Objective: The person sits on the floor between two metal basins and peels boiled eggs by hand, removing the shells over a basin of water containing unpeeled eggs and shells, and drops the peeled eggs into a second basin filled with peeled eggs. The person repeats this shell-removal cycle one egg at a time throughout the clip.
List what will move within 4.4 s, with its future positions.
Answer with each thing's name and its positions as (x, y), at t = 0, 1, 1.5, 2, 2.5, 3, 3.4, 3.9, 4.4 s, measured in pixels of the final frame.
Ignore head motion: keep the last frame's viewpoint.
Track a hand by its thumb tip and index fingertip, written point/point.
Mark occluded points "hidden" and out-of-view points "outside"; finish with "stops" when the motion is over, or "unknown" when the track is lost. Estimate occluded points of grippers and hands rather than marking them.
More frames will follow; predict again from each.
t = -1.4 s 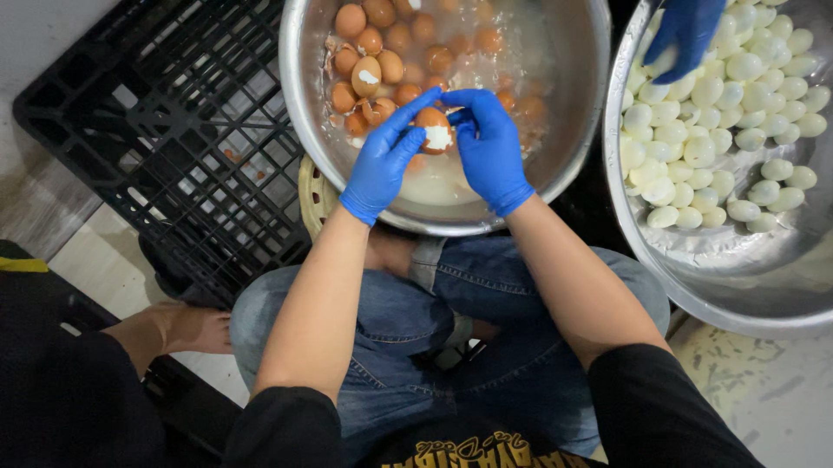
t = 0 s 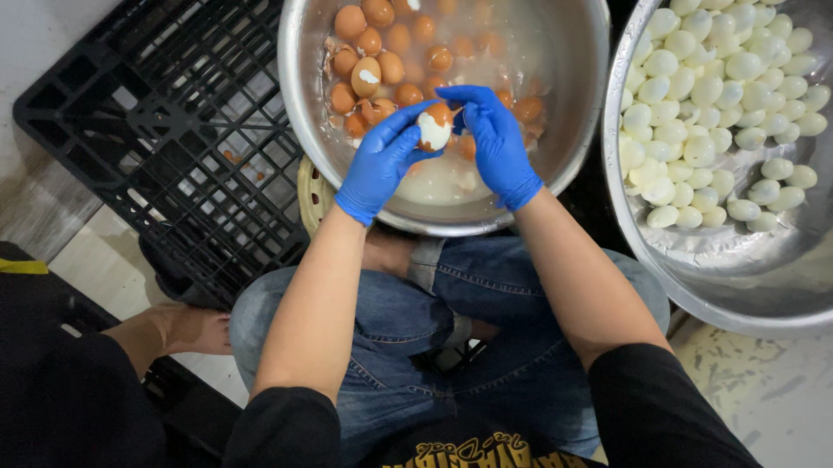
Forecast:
left hand: (419, 133)/(430, 108) (434, 142)/(434, 111) (431, 143)/(428, 103) (442, 151)/(431, 111) (443, 150)/(432, 99) (440, 147)/(441, 104) (445, 146)/(430, 105) (440, 142)/(439, 112) (411, 117)/(418, 110)
right hand: (465, 99)/(445, 87) (439, 122)/(442, 89) (472, 102)/(458, 93) (471, 113)/(442, 119) (431, 131)/(440, 107) (478, 100)/(461, 106) (432, 129)/(445, 99) (462, 113)/(439, 117) (432, 134)/(432, 92)

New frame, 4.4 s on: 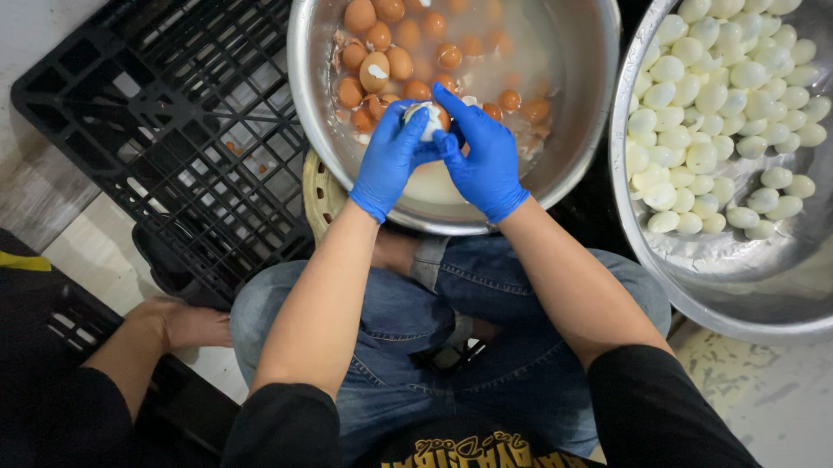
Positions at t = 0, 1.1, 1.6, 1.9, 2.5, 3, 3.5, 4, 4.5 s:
boiled egg: (427, 122) (433, 148) (423, 139) (429, 144) (429, 134) (427, 135) (424, 141) (396, 131) (408, 143)
left hand: (417, 115)/(424, 108) (417, 121)/(442, 135) (414, 119)/(429, 116) (414, 114)/(434, 120) (412, 113)/(435, 127) (410, 120)/(434, 122) (412, 125)/(420, 112) (388, 108)/(394, 113) (401, 112)/(405, 108)
right hand: (439, 132)/(440, 89) (464, 111)/(448, 121) (420, 158)/(427, 98) (421, 158)/(426, 119) (425, 145)/(427, 113) (439, 134)/(442, 117) (463, 112)/(469, 95) (428, 184)/(432, 184) (449, 140)/(436, 123)

